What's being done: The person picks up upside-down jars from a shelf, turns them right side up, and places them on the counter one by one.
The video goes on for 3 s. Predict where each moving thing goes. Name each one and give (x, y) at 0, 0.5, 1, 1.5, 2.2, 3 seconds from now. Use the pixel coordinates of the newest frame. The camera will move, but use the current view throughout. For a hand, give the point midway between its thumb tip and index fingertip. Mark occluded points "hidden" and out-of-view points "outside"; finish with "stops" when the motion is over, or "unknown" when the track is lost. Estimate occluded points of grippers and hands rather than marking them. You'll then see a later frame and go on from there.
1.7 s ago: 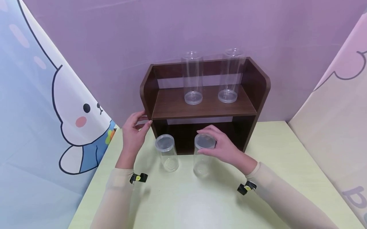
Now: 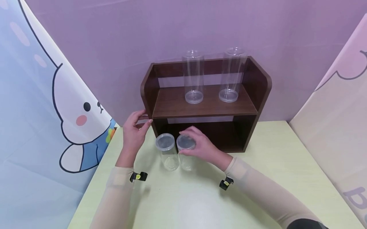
right hand: (178, 144) (179, 144) (182, 143) (191, 133) (198, 97) (196, 79)

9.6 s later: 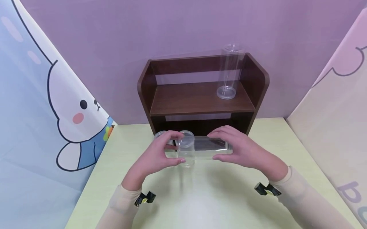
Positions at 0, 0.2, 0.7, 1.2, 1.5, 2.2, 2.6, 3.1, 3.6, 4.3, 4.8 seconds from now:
clear plastic jar with lid: (204, 146) (205, 145) (202, 140) (202, 139) (203, 139) (208, 141) (210, 145) (210, 150) (211, 151) (216, 151) (217, 150)
left hand: (183, 149) (183, 149) (177, 144) (177, 143) (179, 146) (188, 154) (196, 161) (203, 166) (200, 162) (166, 135) (146, 116)
right hand: (210, 148) (212, 146) (225, 139) (225, 138) (226, 135) (225, 128) (219, 126) (211, 133) (213, 136) stops

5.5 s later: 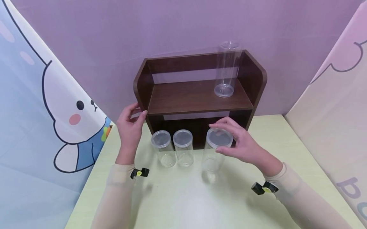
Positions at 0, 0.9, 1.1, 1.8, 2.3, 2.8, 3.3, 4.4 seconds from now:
clear plastic jar with lid: (214, 151) (210, 147) (208, 146) (205, 146) stops
right hand: (212, 139) (204, 138) (202, 137) (199, 137) (198, 139) (198, 138) (198, 139) (217, 121)

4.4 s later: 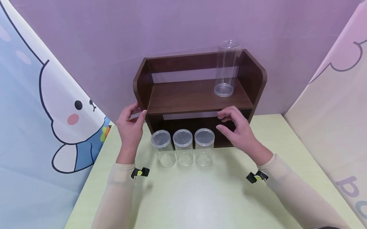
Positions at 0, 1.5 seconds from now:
right hand: (217, 121) (228, 74)

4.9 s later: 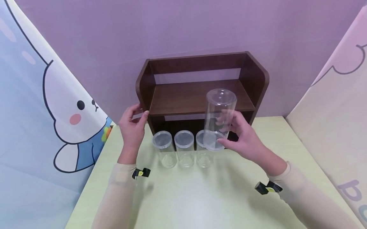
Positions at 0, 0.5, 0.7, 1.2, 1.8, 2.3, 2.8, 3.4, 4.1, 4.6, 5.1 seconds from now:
clear plastic jar with lid: (218, 120) (215, 130) (211, 133) (204, 142) (200, 146) (202, 145) (204, 145) (199, 138) (200, 138) (206, 141) (208, 149)
left hand: (144, 107) (140, 108) (164, 114) (199, 122) (197, 128) (183, 136) (180, 145) (173, 139) (174, 141) (185, 155) (195, 166)
right hand: (219, 127) (216, 136) (213, 139) (206, 149) (205, 153) (210, 149) (211, 147) (221, 140) (224, 135) (223, 128) (214, 133)

